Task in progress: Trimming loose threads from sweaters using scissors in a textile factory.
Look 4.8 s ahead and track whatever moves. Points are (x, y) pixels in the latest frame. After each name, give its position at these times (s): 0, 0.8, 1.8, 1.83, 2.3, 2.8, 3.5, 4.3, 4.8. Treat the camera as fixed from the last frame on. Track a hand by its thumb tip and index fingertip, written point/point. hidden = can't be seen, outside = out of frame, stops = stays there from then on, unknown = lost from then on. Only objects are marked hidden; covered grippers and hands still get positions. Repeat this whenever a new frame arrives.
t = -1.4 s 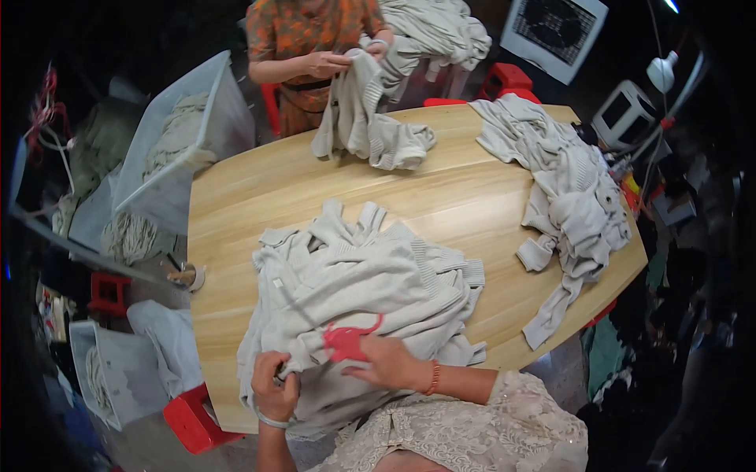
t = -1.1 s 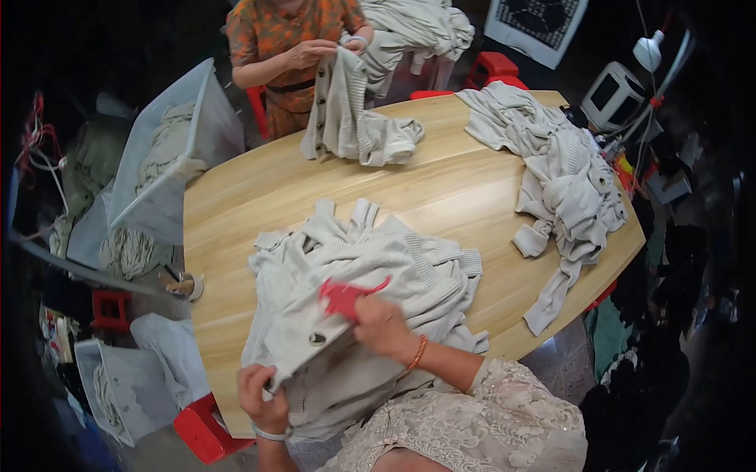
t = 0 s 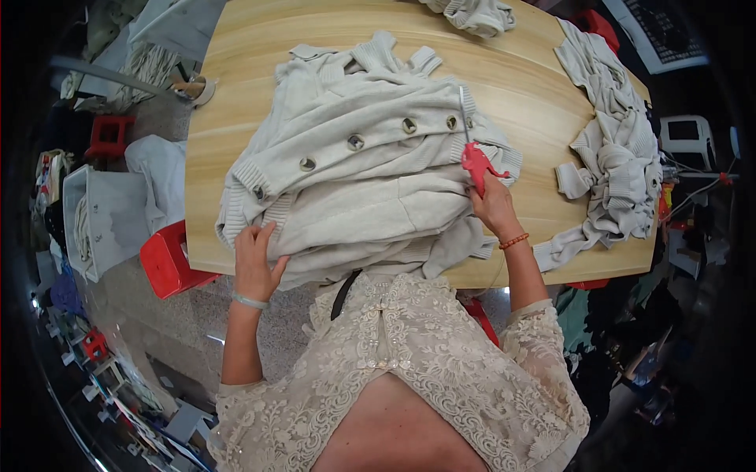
red-handled scissors: (475, 159) (379, 209) (485, 199) (497, 201) (501, 160) (409, 231) (419, 242) (415, 234) (472, 233)
light grey buttoned cardigan: (360, 183) (380, 153) (368, 194) (368, 192) (368, 182) (362, 182) (370, 171) (370, 171) (364, 163)
left hand: (284, 258)/(272, 227) (325, 252)/(319, 217) (231, 296)/(238, 292) (219, 299)/(227, 295) (281, 218)/(278, 215) (289, 213)/(285, 209) (359, 231)/(355, 204) (400, 230)/(398, 198) (414, 176)/(413, 163)
right hand: (474, 190)/(477, 173) (393, 233)/(384, 219) (474, 239)/(474, 215) (487, 239)/(487, 216) (509, 179)/(521, 179) (428, 242)/(423, 229) (430, 261)/(435, 248) (431, 254)/(438, 242) (477, 251)/(480, 238)

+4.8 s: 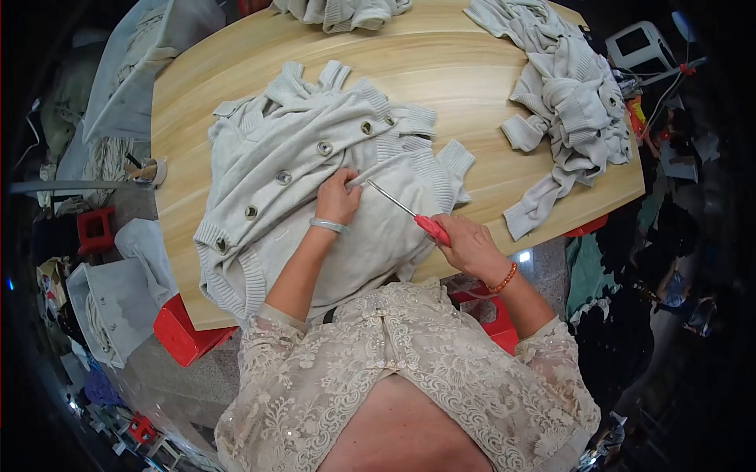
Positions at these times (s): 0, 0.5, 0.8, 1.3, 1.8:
red-handled scissors: (425, 224) (436, 227) (444, 224) (467, 220) (459, 220)
left hand: (356, 188)/(353, 176) (377, 176)/(375, 166) (391, 163)/(394, 164) (422, 162)/(417, 159) (423, 150)/(423, 161)
right hand: (436, 240)/(435, 226) (446, 243)/(445, 227) (452, 243)/(457, 231) (473, 236)/(476, 225) (469, 235)/(471, 228)

